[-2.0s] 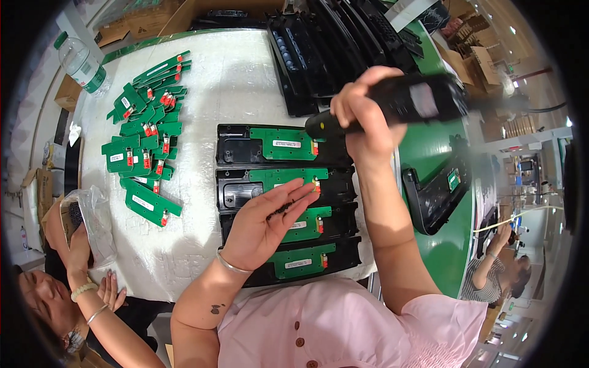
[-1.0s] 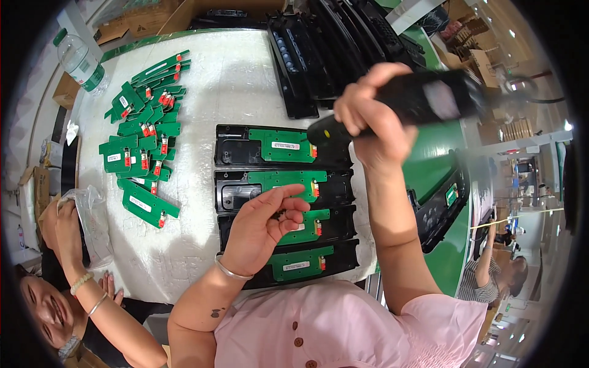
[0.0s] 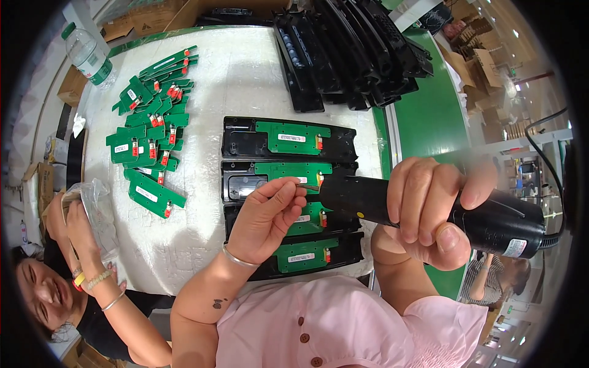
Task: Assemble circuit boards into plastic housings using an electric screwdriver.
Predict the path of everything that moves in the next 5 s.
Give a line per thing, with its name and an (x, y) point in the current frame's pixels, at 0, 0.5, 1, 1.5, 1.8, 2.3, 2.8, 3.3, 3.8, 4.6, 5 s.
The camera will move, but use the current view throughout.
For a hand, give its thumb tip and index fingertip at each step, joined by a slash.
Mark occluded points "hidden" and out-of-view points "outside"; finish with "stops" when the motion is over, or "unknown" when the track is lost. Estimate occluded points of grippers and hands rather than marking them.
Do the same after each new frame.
black electric screwdriver: (433, 212) (421, 163) (389, 107) (414, 134) (436, 226) (410, 99) (401, 93) (389, 91) (338, 127) (421, 188) (427, 205)
handful of small black screws: (292, 211) (294, 214) hidden hidden hidden (288, 206) (293, 208) (311, 229) (308, 231) hidden hidden
left hand: (282, 183)/(293, 179) (296, 187)/(320, 187) (296, 196)/(307, 199) (280, 184)/(290, 179) (285, 189)/(297, 189) (285, 182)/(309, 179) (291, 188)/(314, 187) (317, 206)/(335, 221) (317, 207)/(339, 215) (281, 186)/(295, 179) (286, 190)/(297, 189)
right hand: (443, 236)/(478, 192) (383, 156)/(406, 127) (356, 109)/(364, 93) (381, 135)/(397, 110) (437, 277)/(473, 232) (382, 91)/(390, 76) (376, 88)/(380, 75) (366, 87)/(371, 80) (305, 136)/(305, 105) (449, 198)/(469, 147) (460, 221)/(480, 187)

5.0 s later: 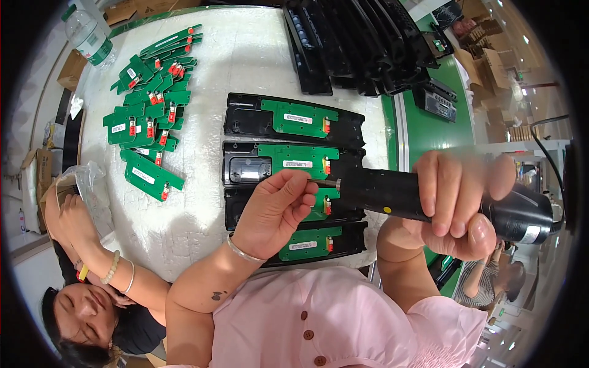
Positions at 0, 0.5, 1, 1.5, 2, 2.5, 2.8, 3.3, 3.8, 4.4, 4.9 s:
black electric screwdriver: (444, 202) (431, 229) (445, 214) (411, 130) (397, 120) (458, 236) (456, 233) (403, 113) (390, 103) (450, 252) (448, 242)
left hand: (291, 176)/(303, 174) (290, 176)/(300, 184) (301, 174)/(310, 189) (312, 216)/(332, 215) (309, 217)/(317, 211) (303, 192)/(316, 191) (308, 190)/(330, 192) (308, 209)/(323, 208) (306, 201)/(315, 194) (311, 199)/(325, 200) (316, 202)/(334, 204)
right hand: (476, 223)/(498, 189) (449, 265)/(485, 234) (470, 232)/(492, 202) (378, 124)/(387, 103) (356, 123)/(366, 109) (464, 259)/(498, 222) (448, 246)/(484, 211) (364, 113)/(371, 93) (355, 109)/(364, 93) (447, 288)/(485, 257) (447, 253)/(481, 220)

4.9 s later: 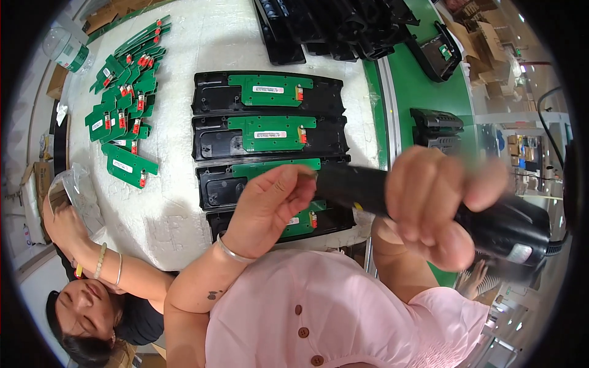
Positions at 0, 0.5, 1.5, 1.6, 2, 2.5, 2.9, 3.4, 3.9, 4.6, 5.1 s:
black electric screwdriver: (433, 208) (391, 118) (443, 216) (444, 208) (406, 95) (394, 81) (439, 177) (410, 175) (359, 104) (406, 240) (346, 111)
handful of small black screws: hidden hidden hidden hidden (295, 203) (292, 202) (288, 201) (284, 200) hidden hidden (274, 212)
left hand: (284, 172)/(306, 174) (297, 190)/(312, 190) (289, 172)/(303, 176) (289, 166)/(311, 172) (291, 181)/(312, 178) (293, 185)/(303, 180) (279, 171)/(291, 167) (275, 170)/(304, 174) (268, 193)/(284, 192) (254, 179)/(266, 176) (268, 190)/(292, 185)
right hand: (434, 224)/(478, 176) (345, 117)/(356, 89) (452, 250)/(494, 208) (452, 235)/(493, 193) (375, 86)/(386, 64) (359, 78)/(368, 64) (438, 182)/(471, 137) (362, 194)/(392, 146) (291, 117)/(302, 93) (412, 288)/(470, 241) (284, 123)/(298, 78)

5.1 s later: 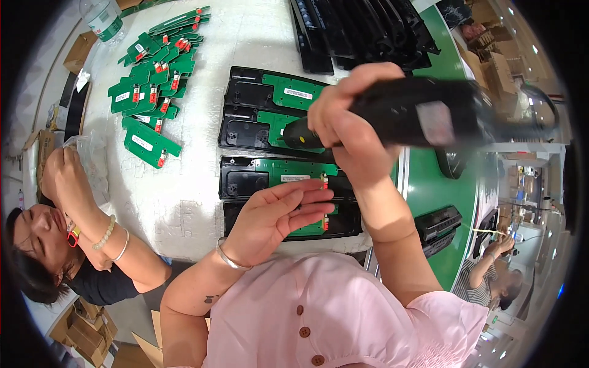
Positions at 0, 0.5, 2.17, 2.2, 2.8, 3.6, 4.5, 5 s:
black electric screwdriver: (391, 118) (356, 94) (361, 69) (361, 69) (435, 196) (363, 65) (433, 186) (337, 50)
handful of small black screws: (297, 206) hidden hidden hidden hidden (271, 195) (272, 199) (273, 202)
left hand: (295, 185)/(317, 183) (278, 184)/(288, 178) (281, 180)/(292, 176) (280, 178)/(290, 174) (278, 163)/(292, 162) (285, 183)/(294, 193) (265, 155)/(280, 159) (269, 181)/(293, 177)
right hand: (338, 119)/(356, 84) (297, 110)/(311, 88) (312, 80)/(320, 64) (313, 80)/(321, 64) (441, 232)/(483, 188) (324, 67)/(329, 48) (431, 229)/(480, 175) (287, 61)/(292, 38)

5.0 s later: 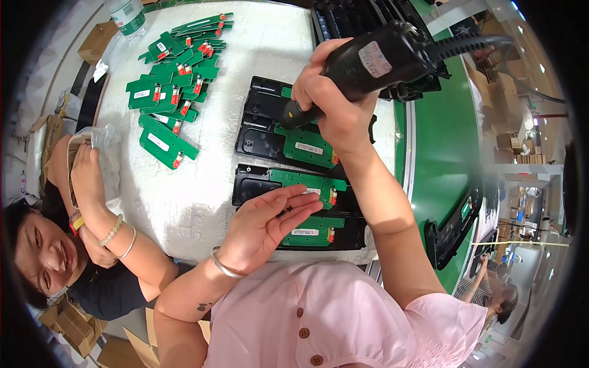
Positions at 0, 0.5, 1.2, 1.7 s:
black electric screwdriver: (357, 74) (324, 62) (434, 259) (402, 182)
handful of small black screws: (283, 212) hidden hidden (313, 248)
left hand: (282, 191)/(304, 189) (282, 199)/(293, 202) (299, 208)/(310, 210) (312, 233)/(330, 230)
right hand: (311, 80)/(316, 58) (285, 76)/(291, 68) (429, 307)/(463, 274) (358, 176)/(375, 150)

